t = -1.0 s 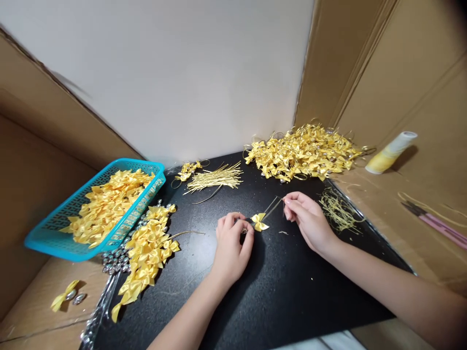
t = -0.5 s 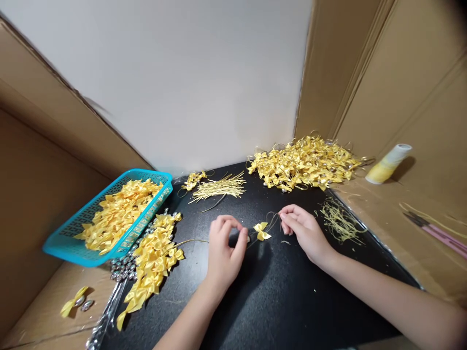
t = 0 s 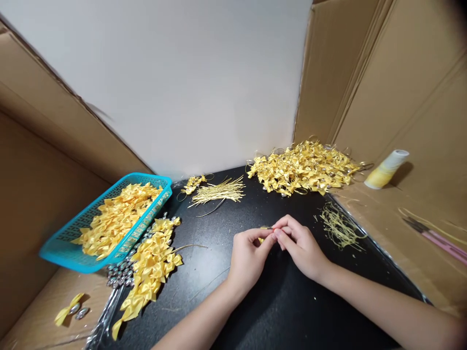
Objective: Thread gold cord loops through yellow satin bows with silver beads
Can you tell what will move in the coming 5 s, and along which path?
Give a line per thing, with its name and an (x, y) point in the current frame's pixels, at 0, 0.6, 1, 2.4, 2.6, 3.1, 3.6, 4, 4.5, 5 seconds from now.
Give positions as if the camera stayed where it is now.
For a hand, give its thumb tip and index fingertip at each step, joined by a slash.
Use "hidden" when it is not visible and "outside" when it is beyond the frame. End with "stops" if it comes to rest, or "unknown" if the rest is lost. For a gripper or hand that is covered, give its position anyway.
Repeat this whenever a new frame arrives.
thin gold cord: (269, 228) (264, 228) (266, 229) (237, 232) (243, 238) (241, 231) (240, 251) (240, 229) (215, 235) (220, 212)
small red needle threader: hidden hidden hidden hidden hidden (284, 251) (282, 272) (291, 245) (292, 235) (293, 227)
left hand: (277, 234)/(280, 236) (259, 232)/(260, 233) (259, 234)/(260, 236) (232, 225)/(232, 232) (235, 228)/(234, 233) (229, 224)/(230, 228) (219, 222)/(223, 227) (212, 220)/(216, 223) (192, 215)/(195, 216) (211, 191)/(217, 196)
right hand: (275, 229)/(275, 234) (268, 238)/(268, 241) (265, 242)/(266, 254) (269, 243)/(269, 254) (270, 240)/(271, 252) (272, 250)/(276, 263) (271, 268)/(278, 283) (281, 241)/(281, 252) (361, 207)/(354, 205) (286, 224)/(278, 216)

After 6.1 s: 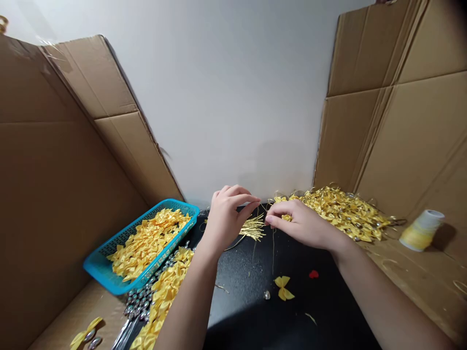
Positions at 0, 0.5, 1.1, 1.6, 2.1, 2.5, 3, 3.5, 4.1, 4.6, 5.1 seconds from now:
thin gold cord: (272, 238) (265, 213) (254, 228) (253, 238) (254, 247) (261, 245) (251, 244) (256, 248) (267, 242) (267, 245) (250, 253)
left hand: (259, 202)/(261, 204) (253, 201)/(254, 203) (221, 228)/(218, 232) (221, 241)/(221, 242) (224, 240)/(224, 242) (233, 226)/(229, 228) (250, 222)/(246, 226) (243, 214)/(239, 218) (235, 204)/(232, 208) (235, 209)/(230, 213) (239, 206)/(236, 209)
right hand: (267, 218)/(270, 227) (261, 205)/(265, 220) (274, 234)/(285, 244) (278, 243)/(284, 253) (277, 251)/(286, 257) (273, 227)/(271, 220) (245, 232)/(246, 235) (256, 231)/(256, 235) (256, 224)/(259, 232) (259, 229)/(256, 235) (252, 241)/(252, 248)

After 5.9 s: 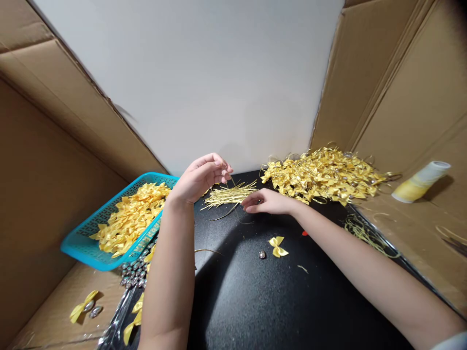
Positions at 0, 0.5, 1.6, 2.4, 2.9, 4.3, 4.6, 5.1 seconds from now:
thin gold cord: (237, 204) (235, 199) (234, 194) (242, 212) (244, 217) (262, 211) (267, 207) (266, 183)
left hand: (223, 165)/(221, 169) (222, 164)/(220, 169) (224, 165)/(220, 169) (203, 151)/(198, 159) (210, 153)/(204, 158) (236, 220)/(238, 219) (249, 218)/(247, 209) (267, 177)/(255, 186)
right hand: (247, 212)/(241, 208) (240, 210)/(236, 203) (242, 209)/(242, 211) (248, 220)/(248, 222) (239, 215)/(234, 198) (283, 188)/(291, 198) (279, 192)/(290, 200) (272, 186)/(284, 195)

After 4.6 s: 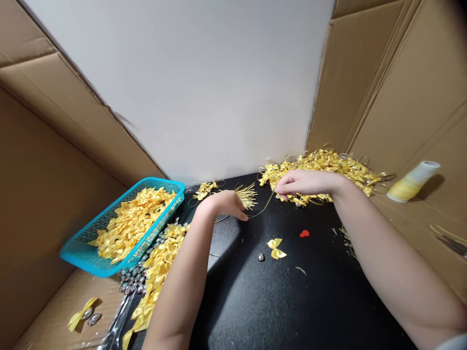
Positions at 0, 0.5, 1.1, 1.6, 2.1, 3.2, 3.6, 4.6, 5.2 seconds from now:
thin gold cord: (264, 209) (262, 186) (261, 191) (260, 191) (259, 185) (258, 183) (257, 184) (255, 184) (252, 182)
left hand: (247, 220)/(246, 212) (264, 180)/(252, 189) (255, 182)/(242, 186) (253, 181)/(239, 185) (251, 176)/(260, 175) (257, 181)/(258, 191) (254, 182)/(251, 193) (250, 179)/(243, 189) (246, 173)/(248, 182)
right hand: (275, 194)/(286, 202) (269, 188)/(281, 198) (267, 190)/(263, 189) (257, 193)/(259, 194) (263, 189)/(267, 193) (260, 186)/(261, 187) (260, 180)/(263, 183) (259, 179)/(261, 183) (255, 179)/(247, 177)

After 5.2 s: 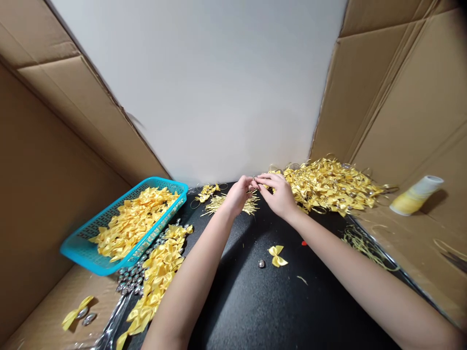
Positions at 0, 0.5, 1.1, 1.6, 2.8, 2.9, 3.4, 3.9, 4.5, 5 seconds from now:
thin gold cord: (256, 187) (258, 186) (260, 188) (258, 198) (253, 202) (254, 200) (254, 208) (258, 208) (258, 212) (258, 214)
left hand: (251, 178)/(252, 187) (253, 180)/(256, 188) (256, 183)/(257, 190) (257, 186)/(250, 196) (254, 192)/(238, 207) (255, 192)/(239, 207) (260, 195)/(250, 208) (259, 200)/(259, 211) (250, 215)/(256, 215) (250, 216)/(256, 218)
right hand: (259, 184)/(251, 182) (258, 182)/(265, 183) (265, 183)/(263, 188) (264, 183)/(261, 186) (260, 192)/(261, 193) (260, 194)/(260, 196) (261, 196)/(262, 198) (267, 207)/(265, 211) (265, 214)/(266, 218) (265, 214)/(267, 217)

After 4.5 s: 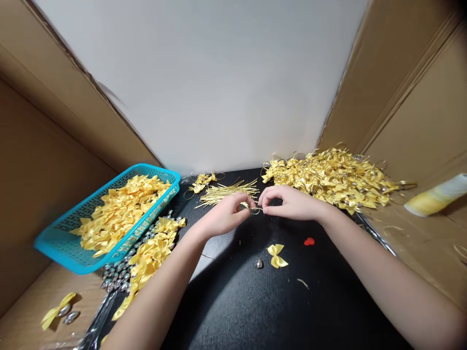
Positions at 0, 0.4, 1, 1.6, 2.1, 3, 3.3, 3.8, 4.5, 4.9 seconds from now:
left hand: (248, 212)/(254, 211) (248, 213)/(255, 215) (257, 213)/(257, 217) (259, 216)/(259, 220) (262, 217)/(260, 219) (256, 214)/(250, 210) (260, 212)/(248, 212) (258, 211)/(255, 214) stops
right hand: (265, 211)/(267, 216) (266, 211)/(267, 215) (267, 210)/(267, 214) (268, 211)/(268, 214) (266, 213)/(266, 215) (258, 206)/(261, 206) (259, 202)/(262, 202) (259, 204)/(262, 205) (257, 207)/(261, 209) (260, 207)/(263, 211)

